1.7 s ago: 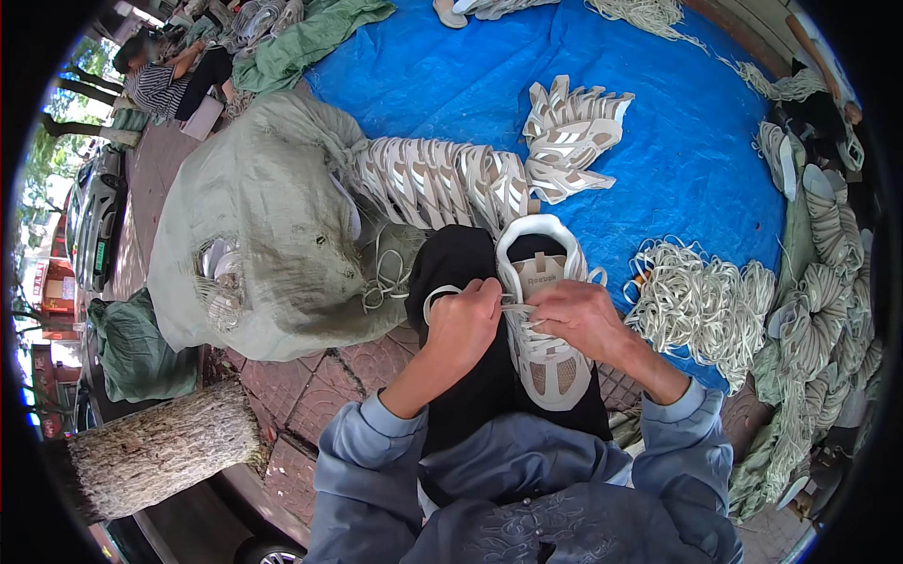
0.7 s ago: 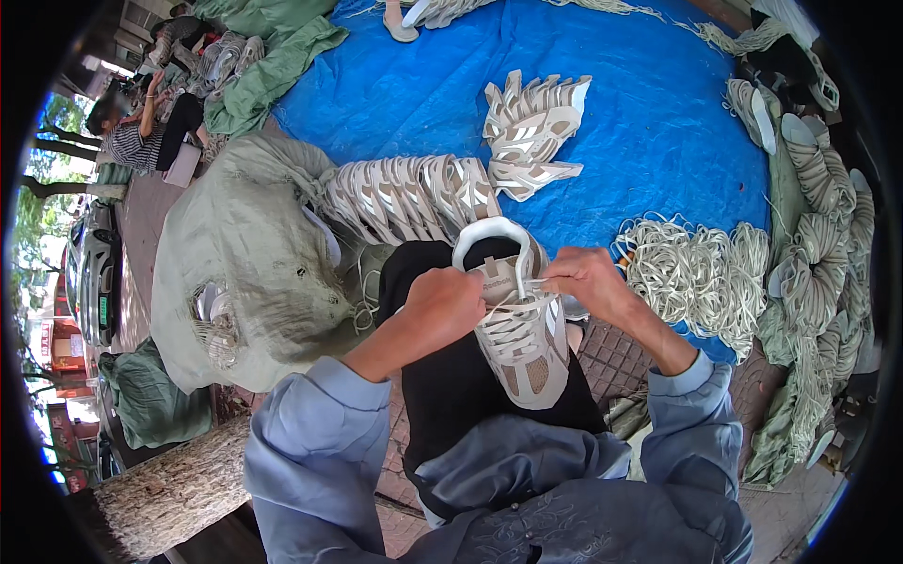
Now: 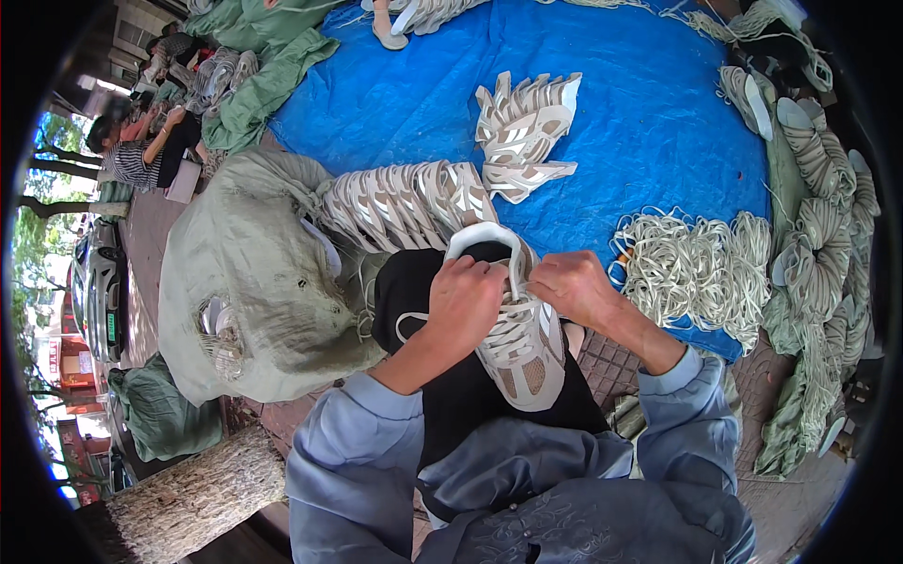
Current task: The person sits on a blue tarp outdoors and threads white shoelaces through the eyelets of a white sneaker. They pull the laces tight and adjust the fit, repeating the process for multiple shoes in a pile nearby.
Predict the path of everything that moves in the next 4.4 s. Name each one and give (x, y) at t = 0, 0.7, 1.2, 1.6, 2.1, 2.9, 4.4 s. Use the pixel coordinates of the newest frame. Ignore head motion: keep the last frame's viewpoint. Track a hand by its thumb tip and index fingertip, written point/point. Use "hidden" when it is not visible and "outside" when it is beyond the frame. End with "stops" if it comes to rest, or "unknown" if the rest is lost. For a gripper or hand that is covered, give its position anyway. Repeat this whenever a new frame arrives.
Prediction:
white and beige sneaker upper: (514, 321) (506, 326) (506, 319) (503, 320) (488, 311) (418, 215) (590, 200)
white shoelace: (511, 312) (495, 324) (464, 277) (439, 266) (464, 316) (387, 225) (603, 194)
white and beige sneaker upper: hidden hidden hidden (567, 292) (567, 292) hidden (481, 310)
left hand: (497, 283)/(499, 278) (492, 298)/(491, 304) (373, 186)/(385, 186) (282, 162)/(293, 151) (485, 257)/(476, 248) (348, 169)/(359, 176) (450, 223)/(451, 210)
right hand: (534, 284)/(548, 285) (526, 293)/(529, 287) (567, 296)/(557, 282) (556, 324)/(543, 310) (523, 272)/(505, 266) (543, 314)/(534, 305) (511, 335)/(498, 312)

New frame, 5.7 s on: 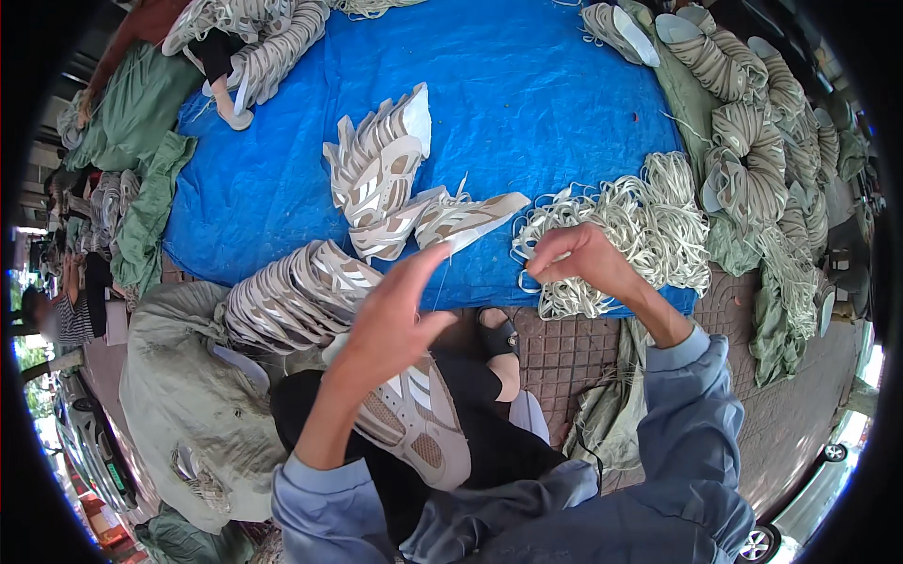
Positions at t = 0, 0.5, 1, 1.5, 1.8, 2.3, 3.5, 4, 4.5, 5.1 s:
white and beige sneaker upper: (409, 412) (409, 412) (409, 412) (409, 412) (409, 412) (409, 412) (399, 401) (403, 405) (396, 400) (392, 395)
white shoelace: (525, 276) (390, 423) (372, 435) (416, 419) (456, 363) (406, 423) (425, 415) (425, 433) (416, 410) (411, 411)
left hand: (441, 311)/(441, 252) (265, 475)/(288, 483) (153, 471)/(161, 468) (395, 438)/(405, 443) (374, 423)/(395, 431) (398, 380)/(423, 378) (422, 430)/(426, 414) (437, 451)/(418, 436) (429, 469)/(428, 446) (433, 469)/(429, 450)
right hand: (541, 278)/(534, 272) (553, 371)/(535, 360) (757, 175)/(759, 173) (433, 447)/(411, 424) (569, 309)/(550, 293) (460, 440)/(436, 444) (448, 410)/(445, 406) (434, 426)/(431, 424) (429, 410)/(424, 404) (422, 410)/(424, 411)

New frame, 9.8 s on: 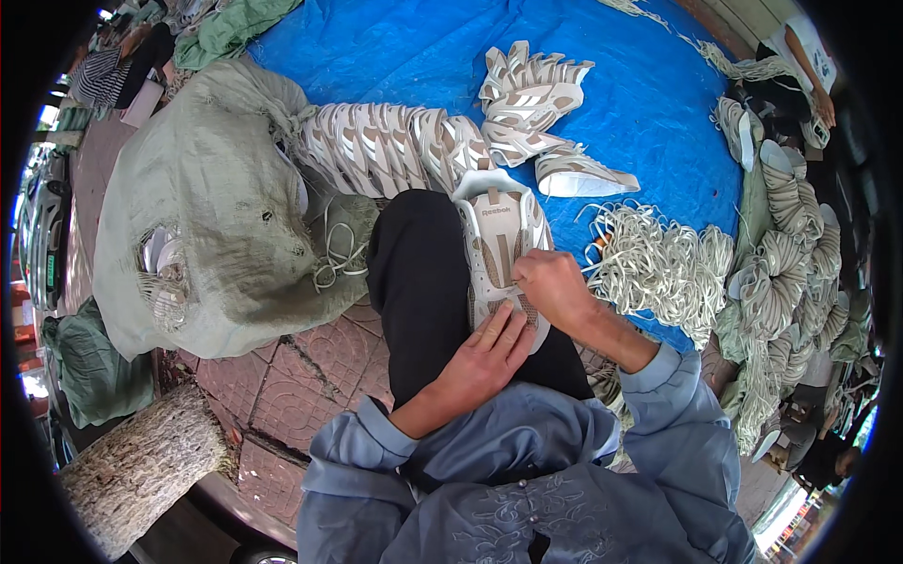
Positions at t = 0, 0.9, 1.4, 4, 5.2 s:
white shoelace: (514, 281) (515, 271) (501, 279) (465, 265) (683, 551)
left hand: (508, 358)/(526, 329) (492, 286)/(492, 279) (497, 285)/(484, 284) unknown
right hand: (523, 279)/(521, 276) (513, 278)/(519, 269) (506, 284)/(508, 274) (783, 231)/(780, 216) unknown

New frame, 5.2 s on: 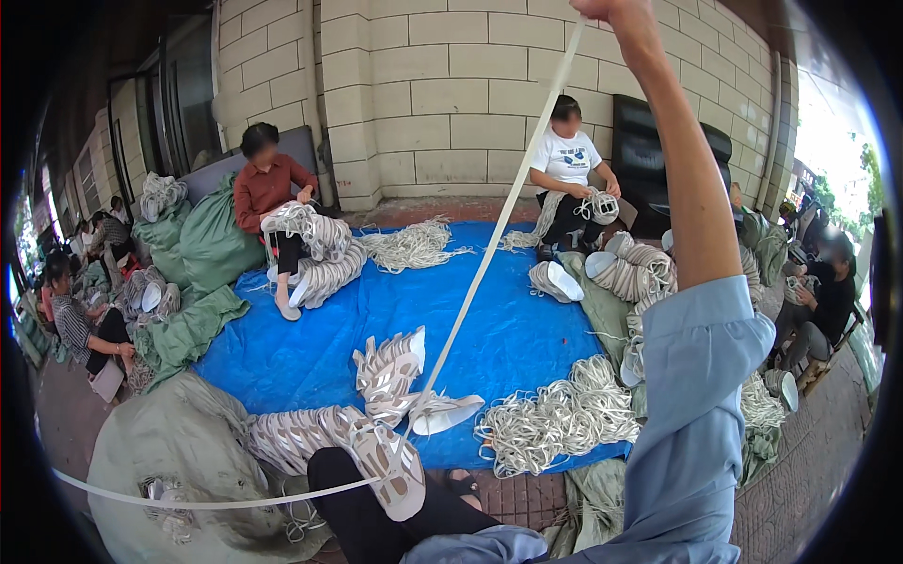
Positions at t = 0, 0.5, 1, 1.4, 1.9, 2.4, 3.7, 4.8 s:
white shoelace: (389, 474) (396, 478) (361, 458) (385, 480) (389, 485) (388, 482) (386, 496) (387, 499)

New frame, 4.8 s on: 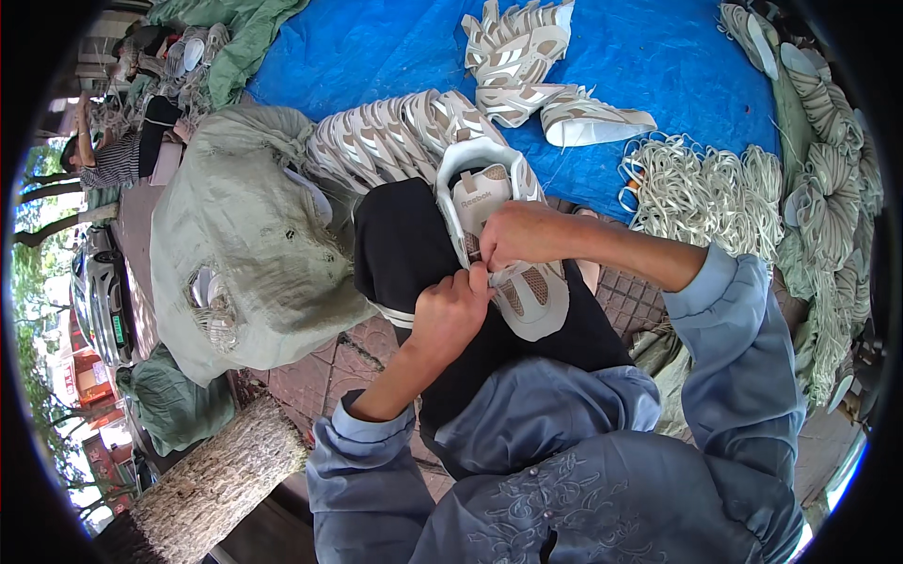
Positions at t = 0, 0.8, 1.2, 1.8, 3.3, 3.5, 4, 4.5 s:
white shoelace: (492, 274) (490, 277) (490, 276) (496, 276) (537, 257) (538, 251) (535, 256) (523, 256)
left hand: (489, 295)/(476, 280) (494, 297)/(480, 275) (482, 296)/(474, 286) (497, 279)/(482, 273) (516, 233)/(518, 234) (526, 238)/(521, 245) (530, 244)/(523, 249) (527, 237)/(522, 242)
right hand: (502, 270)/(495, 265) (502, 272)/(500, 266) (501, 273)/(494, 268) (507, 263)/(512, 256) (554, 270)/(553, 266) (555, 262)/(561, 258) (546, 266)/(552, 261) (528, 262)/(530, 256)

